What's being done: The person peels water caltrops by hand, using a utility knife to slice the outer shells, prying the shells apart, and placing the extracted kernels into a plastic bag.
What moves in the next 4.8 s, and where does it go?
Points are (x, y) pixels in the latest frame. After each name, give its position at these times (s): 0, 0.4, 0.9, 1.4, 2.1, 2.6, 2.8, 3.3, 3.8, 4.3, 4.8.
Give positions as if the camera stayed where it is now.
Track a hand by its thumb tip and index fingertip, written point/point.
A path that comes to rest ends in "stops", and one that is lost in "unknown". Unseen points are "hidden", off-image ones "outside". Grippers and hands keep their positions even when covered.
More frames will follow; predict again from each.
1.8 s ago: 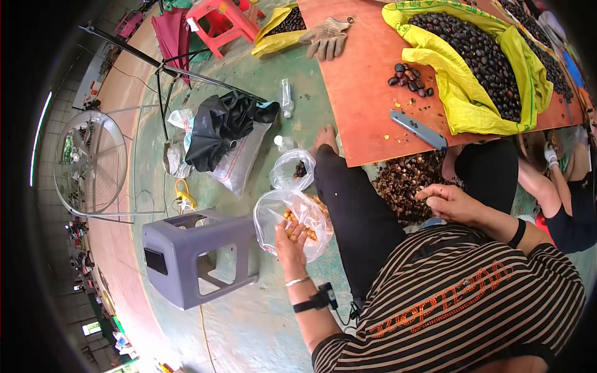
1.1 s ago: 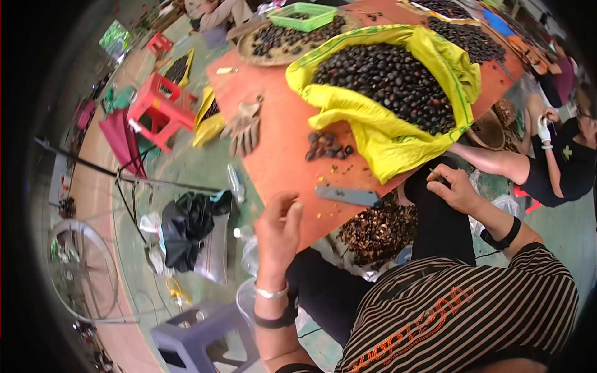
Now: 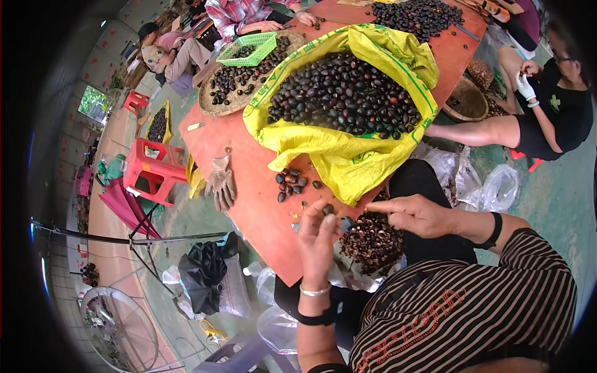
blue-grey utility knife: (340, 226) (340, 226) (340, 226) (340, 226) (340, 226) (340, 226) (340, 226) (340, 226) (340, 226) (314, 227) (323, 245)
small peeling knife: (392, 221) (368, 255) (370, 280) hidden hidden hidden hidden hidden (342, 265) (314, 224) (312, 225)
dark water caltrop: (327, 211) (353, 261) (357, 285) (359, 281) (355, 262) (345, 265) (341, 266) (340, 263) (335, 270) (302, 254) (296, 253)
left hand: (331, 215)/(325, 202) (358, 267)/(347, 253) (362, 285)/(353, 276) (358, 283)/(351, 274) (352, 266)/(345, 254) (347, 268)/(340, 258) (343, 269)/(338, 262) (339, 268)/(333, 261) (338, 272)/(330, 265) (306, 257)/(299, 250) (299, 257)/(293, 250)
right hand: (391, 221)/(372, 204) (374, 270)/(350, 251) (382, 294)/(357, 274) (380, 286)/(360, 275) (369, 271)/(352, 258) (363, 272)/(345, 261) (359, 265)/(342, 255) (351, 269)/(336, 262) (348, 272)/(335, 266) (324, 238)/(317, 222) (328, 252)/(318, 243)

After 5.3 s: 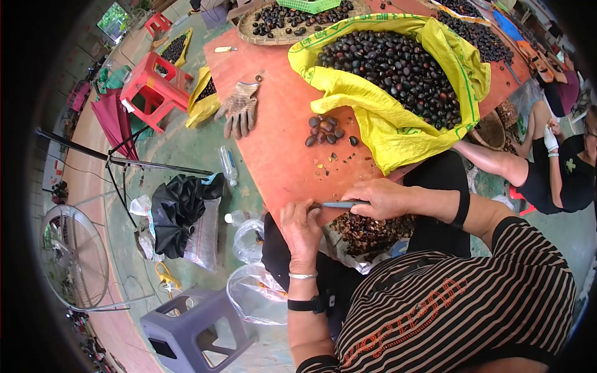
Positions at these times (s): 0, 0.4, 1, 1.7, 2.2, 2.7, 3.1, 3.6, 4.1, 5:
blue-grey utility knife: (343, 204) (339, 182) (346, 183) stops
small peeling knife: (346, 179) (345, 179) (385, 248) (405, 241) (407, 242) (409, 243) (405, 240) (398, 242) (399, 245) (395, 241)
dark water caltrop: (313, 206) (321, 217) (374, 250) (393, 246) (395, 255) (391, 244) (387, 242) stops
left hand: (314, 210)/(311, 202) (325, 220)/(319, 210) (376, 251)/(370, 244) (391, 251)/(386, 242) (391, 257)/(390, 246) (386, 248)/(382, 232) (382, 243)/(377, 230) (385, 246)/(380, 235) (380, 248)/(373, 240) (390, 246)/(378, 235)
right hand: (356, 212)/(347, 201) (354, 193)/(345, 176) (391, 253)/(371, 243) (412, 250)/(395, 238) (404, 237)/(393, 231) (406, 254)/(393, 236) (406, 250)/(392, 235) (402, 253)/(384, 236) (399, 256)/(382, 237) (397, 254)/(379, 233)

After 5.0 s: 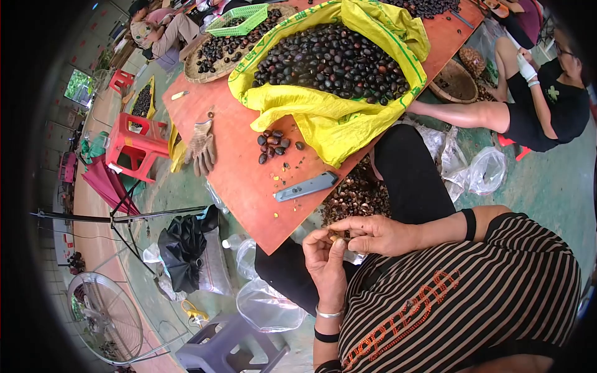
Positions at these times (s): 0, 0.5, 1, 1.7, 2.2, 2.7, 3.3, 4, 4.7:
small peeling knife: (345, 234) (349, 213) (345, 234) (357, 214) hidden hidden (372, 220) (362, 227) (356, 231)
dark water caltrop: (337, 236) (345, 238) (337, 236) (333, 230) (346, 224) (353, 224) (360, 223) (352, 228) (345, 235)
left hand: (341, 240)/(328, 232) (347, 240)/(336, 231) (341, 239)/(329, 232) (334, 236)/(325, 226) (348, 230)/(341, 221) (362, 222)/(353, 211) (366, 227)/(354, 217) (354, 232)/(342, 224) (349, 238)/(337, 229)
right hand: (349, 246)/(329, 229) (351, 222)/(339, 213) (352, 246)/(332, 228) (361, 229)/(346, 211) (358, 233)/(339, 215) (379, 225)/(367, 212) (379, 232)/(359, 219) (369, 235)/(350, 220) (363, 245)/(344, 229)

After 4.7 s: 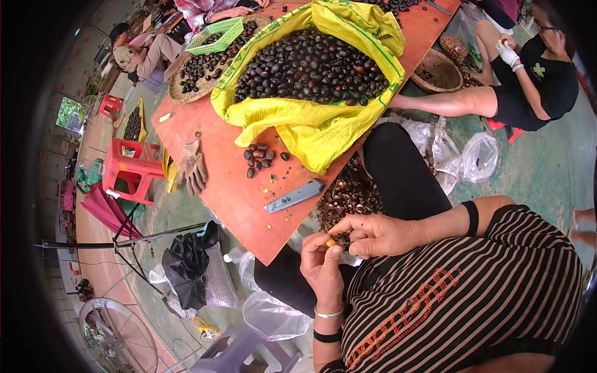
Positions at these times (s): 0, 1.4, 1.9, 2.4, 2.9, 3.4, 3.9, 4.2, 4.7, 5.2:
small peeling knife: (342, 238) (348, 205) (353, 174) (325, 219) (341, 242) (338, 254) (337, 253) (336, 256) (329, 240) (282, 202)
dark water caltrop: (332, 242) hidden hidden hidden hidden (313, 267) (315, 270) (314, 269) hidden hidden
dark water caltrop: (250, 173) (250, 173) (250, 176) (300, 228) (316, 248) (319, 256) (323, 259) (321, 259) (315, 257) (272, 235)
left hand: (337, 246)/(325, 238) (283, 224)/(290, 220) (254, 178)/(249, 177) (307, 234)/(294, 218) (321, 256)/(307, 240) (327, 261)/(307, 247) (335, 259)/(312, 255) (334, 261)/(310, 255) (324, 255)/(307, 248) (281, 234)/(272, 230)
right hand: (351, 252)/(331, 237) (350, 212)/(338, 204) (351, 167)/(347, 174) (334, 224)/(309, 211) (346, 259)/(319, 235) (349, 265)/(318, 243) (344, 260)/(317, 242) (345, 263)/(317, 250) (337, 245)/(319, 239) (299, 208)/(285, 198)

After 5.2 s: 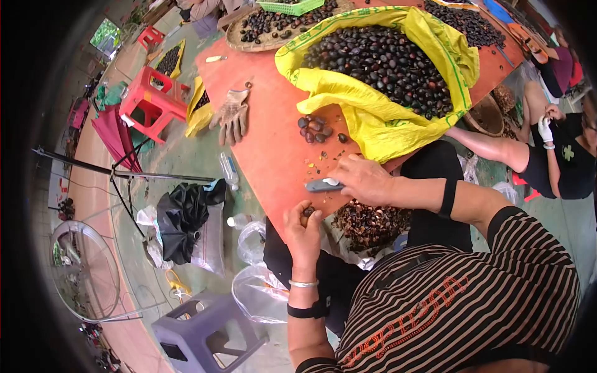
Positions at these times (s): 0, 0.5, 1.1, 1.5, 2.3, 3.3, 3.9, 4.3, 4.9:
blue-grey utility knife: (329, 185) (326, 210) (328, 207) (336, 192) (341, 182) stops
small peeling knife: (331, 181) hidden hidden hidden (379, 246) hidden (393, 245) (394, 242) (399, 241)
dark water caltrop: (308, 212) (296, 211) (297, 210) (294, 213) (375, 254) (406, 261) (394, 250) (389, 247) (392, 239)
left hand: (317, 213)/(308, 206) (308, 218)/(301, 206) (303, 215)/(300, 204) (303, 216)/(301, 208) (368, 253)/(361, 240) (394, 255)/(390, 245) (376, 250)/(367, 241) (375, 247)/(369, 240) (376, 244)/(371, 228)
right hand: (345, 193)/(336, 177) (340, 217)/(330, 203) (341, 212)/(333, 201) (344, 200)/(338, 187) (387, 255)/(366, 243) (391, 230)/(378, 222) (404, 253)/(380, 242) (396, 251)/(379, 235) (390, 253)/(374, 225)

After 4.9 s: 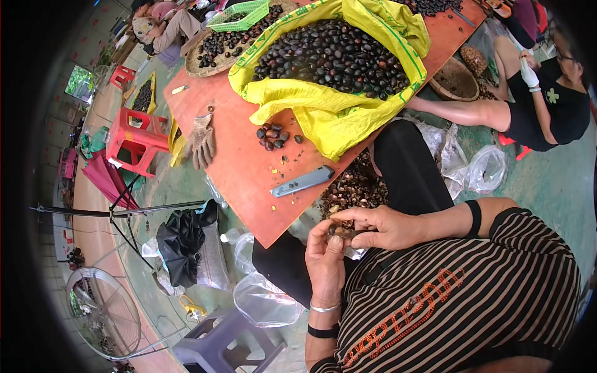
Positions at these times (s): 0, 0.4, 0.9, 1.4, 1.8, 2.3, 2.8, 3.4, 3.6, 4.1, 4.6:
small peeling knife: (359, 230) (351, 230) (359, 203) (350, 235) (354, 230) (354, 226) (359, 230) (363, 233) (362, 234) (366, 230) (357, 233)
dark water caltrop: (338, 230) (337, 232) (337, 232) (340, 237) (340, 234) (340, 231) (351, 237) (352, 237) (354, 240) (347, 236) (351, 243)
left hand: (337, 237)/(330, 221) (334, 236)/(326, 226) (341, 234)/(330, 225) (341, 241)/(328, 235) (339, 238)/(330, 230) (341, 236)/(332, 225) (358, 242)/(342, 230) (354, 241)/(341, 234) (356, 240)/(344, 235) (345, 239)/(339, 231) (353, 245)/(340, 239)
right hand: (352, 243)/(332, 218) (352, 241)/(329, 222) (358, 212)/(346, 203) (355, 243)/(333, 225) (356, 241)/(336, 224) (360, 232)/(344, 219) (362, 238)/(344, 225) (369, 243)/(344, 225) (371, 241)/(348, 226) (374, 243)/(350, 225) (365, 242)/(344, 229)

